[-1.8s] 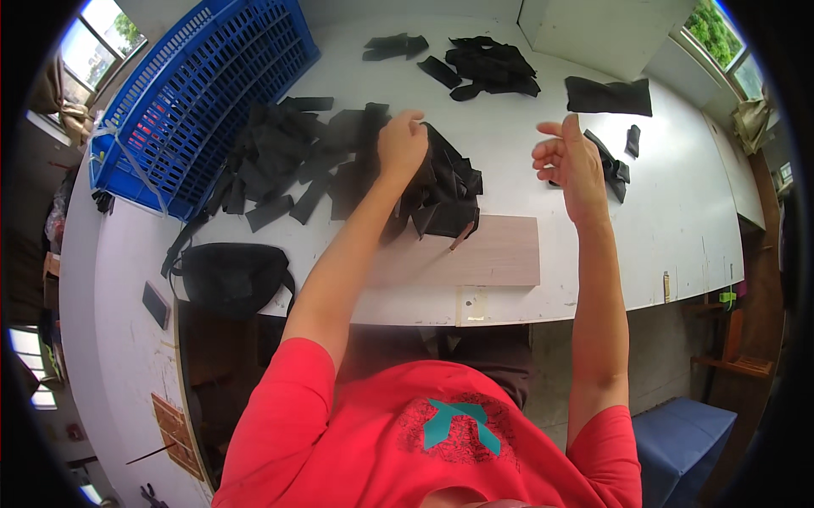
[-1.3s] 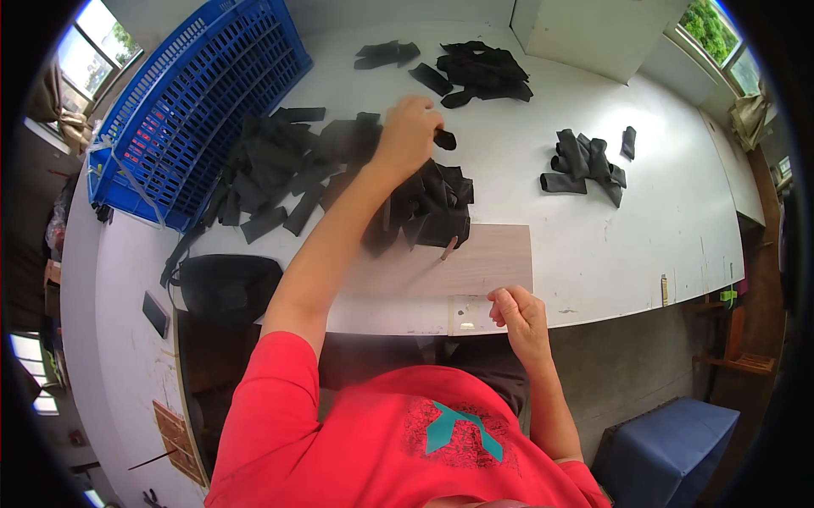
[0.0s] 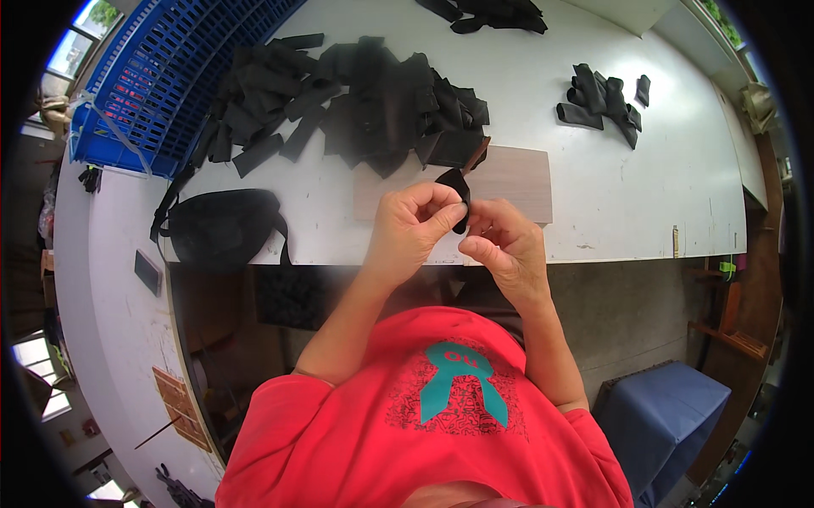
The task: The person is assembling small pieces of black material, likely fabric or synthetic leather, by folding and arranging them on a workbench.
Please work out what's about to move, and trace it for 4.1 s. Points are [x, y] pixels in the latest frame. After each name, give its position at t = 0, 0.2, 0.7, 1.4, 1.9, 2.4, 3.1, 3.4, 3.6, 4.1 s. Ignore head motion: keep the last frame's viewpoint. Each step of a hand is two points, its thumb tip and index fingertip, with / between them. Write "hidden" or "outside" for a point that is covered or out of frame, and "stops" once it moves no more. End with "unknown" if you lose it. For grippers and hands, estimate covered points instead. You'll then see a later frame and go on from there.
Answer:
black fabric sleeve: [457, 194] [455, 190] [461, 182] [468, 239] [486, 195] [479, 166] [478, 175] [468, 174] [471, 176] [463, 168]
left hand: [461, 211]/[458, 212] [461, 213]/[457, 215] [458, 217]/[454, 191] [449, 255]/[473, 208] [472, 183]/[472, 160] [455, 151]/[470, 144] [461, 158]/[470, 152] [450, 163]/[463, 155] [469, 165]/[463, 140] [470, 166]/[470, 153]
right hand: [459, 239]/[469, 218] [472, 220]/[475, 212] [472, 212]/[473, 207] [482, 205]/[477, 213] [503, 174]/[507, 189] [492, 144]/[488, 165] [485, 158]/[482, 175] [472, 159]/[472, 175] [477, 163]/[473, 173] [466, 182]/[481, 183]

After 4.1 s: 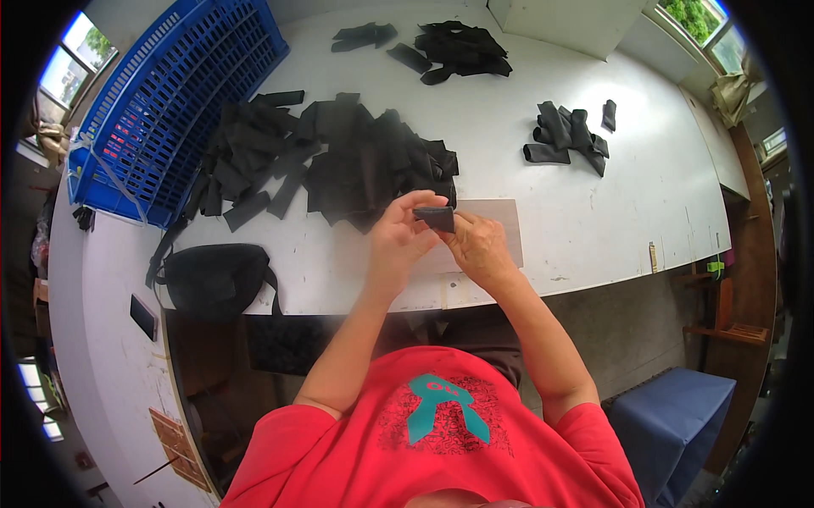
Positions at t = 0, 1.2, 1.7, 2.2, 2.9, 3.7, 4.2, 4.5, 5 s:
black fabric sleeve: [435, 218] [444, 213] [562, 115] stops
black fabric sleeve: hidden hidden [317, 118] [339, 179] [375, 230] [430, 305] [424, 280] [430, 262] [433, 268]
left hand: [435, 221]/[435, 208] [407, 197]/[418, 191] [356, 117]/[340, 118] [328, 177]/[327, 182] [371, 234]/[362, 231] [391, 269]/[401, 262] [413, 286]/[410, 288] [420, 278]/[418, 276] [421, 281]/[421, 265]
right hand: [437, 232]/[451, 232] [436, 233]/[451, 238] [510, 220]/[492, 248] [404, 270]/[407, 291] [414, 292]/[418, 306] [438, 297]/[438, 295] [449, 270]/[462, 256] [428, 287]/[433, 273] [437, 280]/[435, 279]

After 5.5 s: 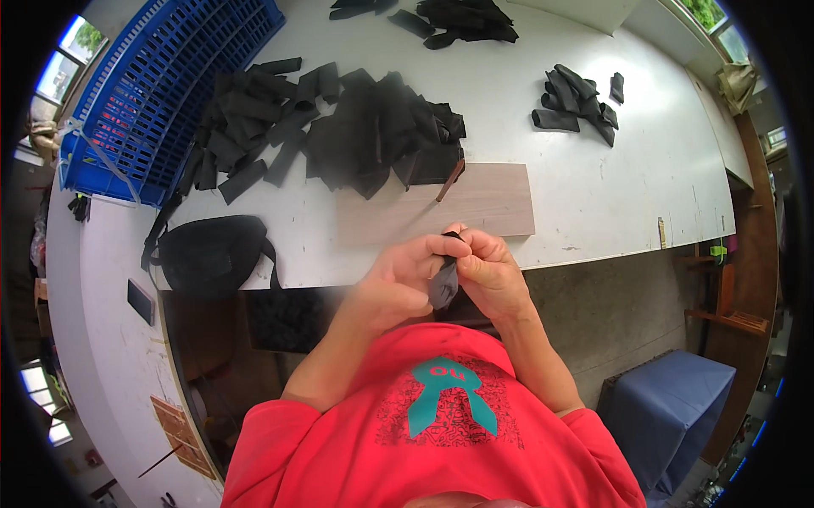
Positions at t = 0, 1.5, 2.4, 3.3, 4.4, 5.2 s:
black fabric sleeve: [444, 277] [442, 189] [470, 185] [435, 175] [578, 92] [578, 92]
black fabric sleeve: hidden hidden hidden hidden [375, 149] [441, 243]
left hand: [441, 284]/[460, 246] [420, 183]/[433, 163] [476, 196]/[468, 185] [451, 176]/[452, 164] [369, 161]/[370, 158] [418, 226]/[426, 225]
right hand: [459, 249]/[455, 254] [447, 178]/[452, 194] [448, 203]/[447, 197] [436, 202]/[454, 200] [444, 237]/[441, 245] [453, 239]/[451, 235]

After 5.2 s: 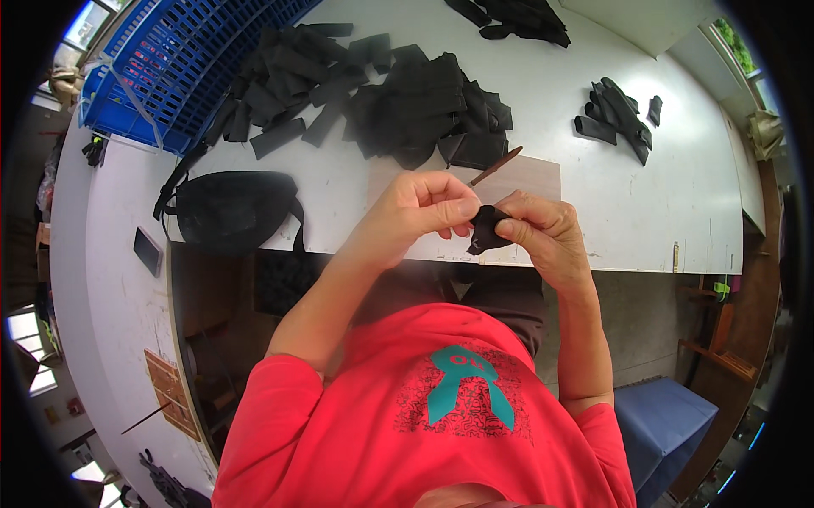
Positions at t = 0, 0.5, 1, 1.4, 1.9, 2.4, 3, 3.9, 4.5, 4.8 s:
black fabric sleeve: [487, 229] [493, 198] [484, 209] [486, 205] [493, 218] [514, 153] [495, 180] [493, 165] [482, 161] [504, 162]
left hand: [472, 208]/[475, 209] [478, 218]/[478, 216] [473, 215]/[472, 193] [467, 206]/[461, 186] [496, 216]/[498, 198] [492, 138]/[514, 123] [482, 167]/[485, 158] [489, 150]/[495, 143] [471, 164]/[472, 156] [528, 181]/[514, 166]
right hand: [498, 227]/[497, 223] [478, 233]/[493, 211] [494, 214]/[491, 212] [497, 214]/[492, 226] [514, 207]/[511, 215] [528, 133]/[525, 159] [501, 162]/[500, 179] [476, 197]/[501, 155] [477, 186]/[492, 189] [494, 181]/[500, 181]

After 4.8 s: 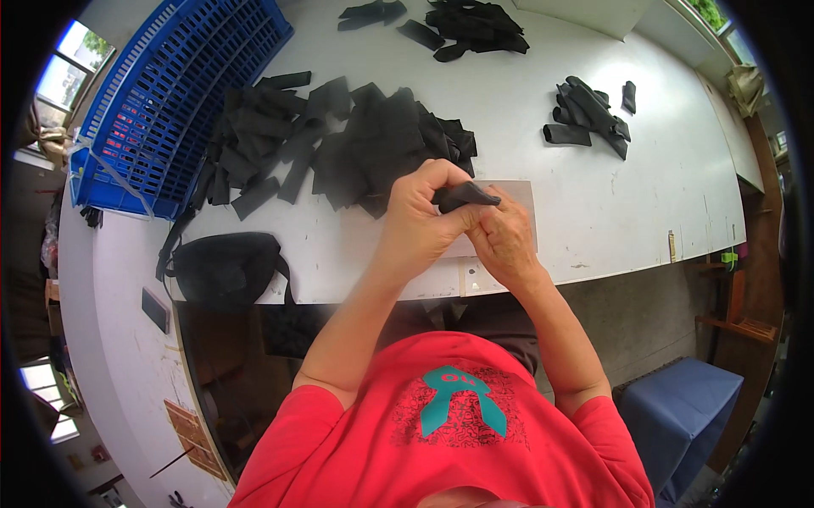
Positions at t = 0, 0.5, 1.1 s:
black fabric sleeve: [466, 196] [462, 201] [438, 199]
left hand: [490, 212]/[473, 200] [444, 185]/[450, 177] [401, 186]/[411, 187]
right hand: [460, 214]/[467, 213] [452, 213]/[459, 209] [441, 216]/[459, 218]

